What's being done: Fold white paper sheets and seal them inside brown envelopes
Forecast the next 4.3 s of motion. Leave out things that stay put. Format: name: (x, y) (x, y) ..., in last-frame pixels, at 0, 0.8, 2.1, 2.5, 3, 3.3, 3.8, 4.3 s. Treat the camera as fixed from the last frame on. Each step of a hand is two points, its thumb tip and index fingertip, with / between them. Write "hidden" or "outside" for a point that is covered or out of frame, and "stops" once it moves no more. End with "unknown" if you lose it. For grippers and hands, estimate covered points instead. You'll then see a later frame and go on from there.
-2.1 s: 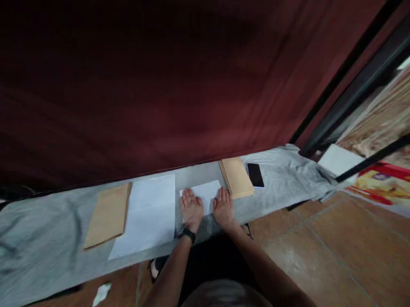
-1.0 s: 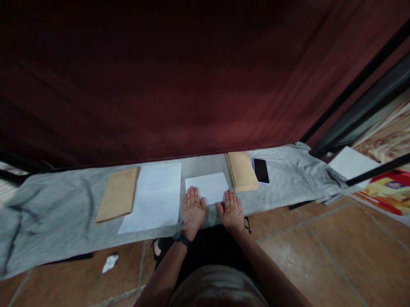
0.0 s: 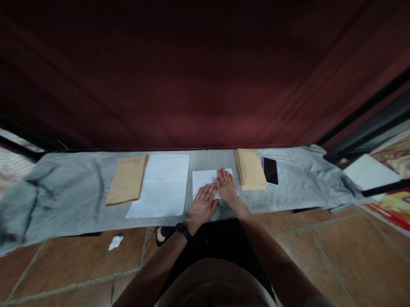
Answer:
left hand: (216, 202)/(217, 189) (215, 200)/(212, 185) (207, 203)/(200, 190) (215, 193)/(217, 180) (206, 184)/(203, 174) (204, 184)/(200, 174) (209, 184)/(208, 173) (205, 191)/(198, 180)
right hand: (217, 180)/(219, 171) (227, 196)/(233, 185) (232, 203)/(236, 192) (216, 187)/(215, 178) (220, 183)/(224, 174) (222, 182)/(227, 174) (216, 179)/(219, 171) unknown

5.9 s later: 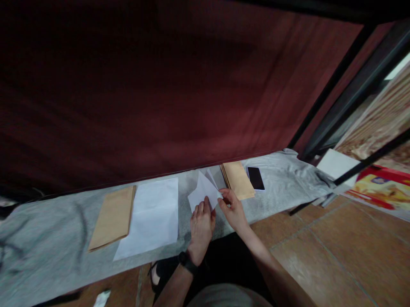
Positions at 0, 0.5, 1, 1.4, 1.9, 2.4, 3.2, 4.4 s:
folded white paper sheet: (204, 193) (191, 205) (205, 202) stops
right hand: (220, 200)/(218, 193) (211, 212)/(206, 204) (214, 218)/(209, 209) (210, 219)/(205, 211) (215, 222)/(215, 208) (222, 216)/(224, 204) (214, 211)/(219, 198) (212, 200)/(218, 190)

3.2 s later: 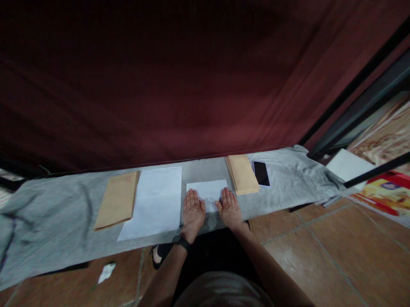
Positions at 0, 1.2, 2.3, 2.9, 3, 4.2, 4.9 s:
folded white paper sheet: (209, 196) (209, 196) (210, 197) (218, 203) (217, 202) (214, 198) (213, 196)
left hand: (202, 202)/(197, 191) (200, 194)/(194, 186) (213, 215)/(216, 200) (210, 224)/(219, 212) (210, 227)/(219, 215) (200, 204)/(202, 203) (199, 199)/(199, 200)
right hand: (217, 203)/(222, 190) (215, 191)/(221, 182) (226, 200)/(227, 202) (222, 226)/(225, 226) (223, 225)/(224, 226) (230, 198)/(231, 191) (227, 195)/(227, 193)

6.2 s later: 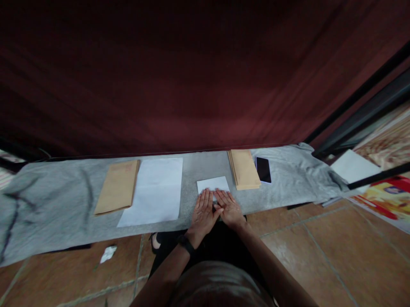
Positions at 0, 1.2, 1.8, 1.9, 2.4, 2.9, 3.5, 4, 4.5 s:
left hand: (220, 209)/(213, 192) (216, 202)/(216, 190) (204, 199)/(202, 185) (203, 199)/(201, 185) (214, 196)/(215, 184) (206, 194)/(205, 183) (211, 204)/(211, 191) (207, 203)/(202, 191) (214, 202)/(212, 191)
right hand: (217, 206)/(214, 193) (221, 200)/(217, 189) (218, 196)/(220, 183) (219, 195)/(222, 183) (211, 189)/(208, 182) (216, 190)/(219, 179) (213, 204)/(212, 191) (223, 202)/(226, 190) (226, 190)/(222, 192)

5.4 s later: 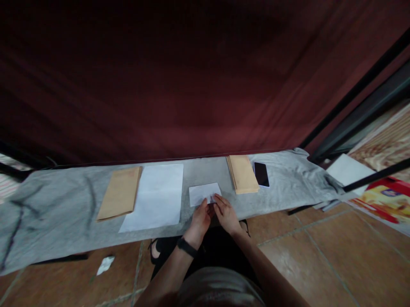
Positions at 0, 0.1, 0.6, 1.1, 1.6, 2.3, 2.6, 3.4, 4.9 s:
left hand: (206, 200)/(212, 202) (207, 204)/(213, 207) (208, 216)/(208, 201) (204, 216)/(197, 203) (208, 207)/(209, 193) (199, 203)/(196, 191) (207, 202)/(207, 189) (209, 202)/(201, 189) (203, 211)/(198, 199)
right hand: (216, 206)/(212, 196) (215, 208)/(211, 199) (207, 210)/(203, 200) (218, 211)/(218, 198) (205, 202)/(203, 192) (216, 198)/(217, 189) (206, 193)/(203, 187) (213, 196)/(215, 185) (211, 207)/(211, 194)

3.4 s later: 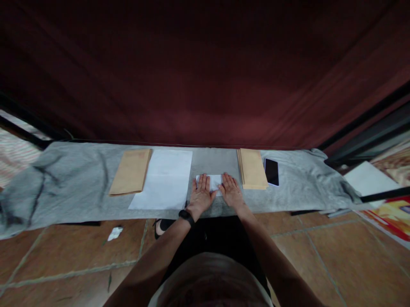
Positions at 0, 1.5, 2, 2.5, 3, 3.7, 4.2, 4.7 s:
folded white paper sheet: (212, 184) (211, 185) (210, 186) (215, 180) (221, 185) (221, 191) stops
brown envelope: (131, 171) (131, 171) (131, 171) (131, 171) (131, 171) (131, 171) (144, 182) (160, 195)
left hand: (215, 192)/(208, 178) (209, 200)/(205, 187) (202, 193)/(198, 185) (212, 191)/(212, 186) (211, 195)/(208, 192) (128, 183)/(110, 180) unknown
right hand: (220, 187)/(223, 176) (217, 197)/(218, 185) (220, 195)/(223, 184) (222, 194)/(221, 181) (226, 190)/(225, 188) (231, 192)/(232, 189) (226, 194)/(228, 186) (185, 199)/(182, 194)

